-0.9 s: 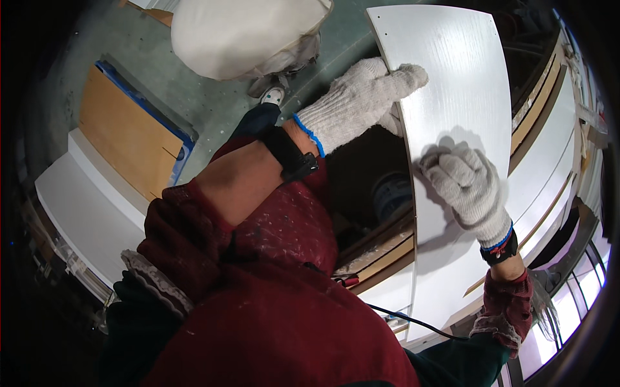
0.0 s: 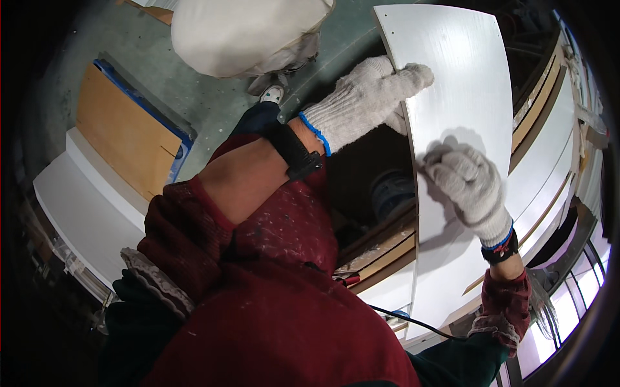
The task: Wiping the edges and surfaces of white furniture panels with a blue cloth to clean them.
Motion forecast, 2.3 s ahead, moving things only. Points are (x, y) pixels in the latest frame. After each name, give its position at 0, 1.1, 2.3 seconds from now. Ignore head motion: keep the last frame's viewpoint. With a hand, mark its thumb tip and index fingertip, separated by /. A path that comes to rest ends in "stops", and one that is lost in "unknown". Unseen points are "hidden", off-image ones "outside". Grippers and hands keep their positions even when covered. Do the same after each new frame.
white furniture panel: (459, 143) (459, 143) (435, 171)
left hand: (430, 78)/(420, 90) (427, 72)/(420, 93) (318, 46)/(339, 65)
right hand: (437, 193)/(426, 180) (435, 199)/(432, 191) (408, 270)/(415, 263)

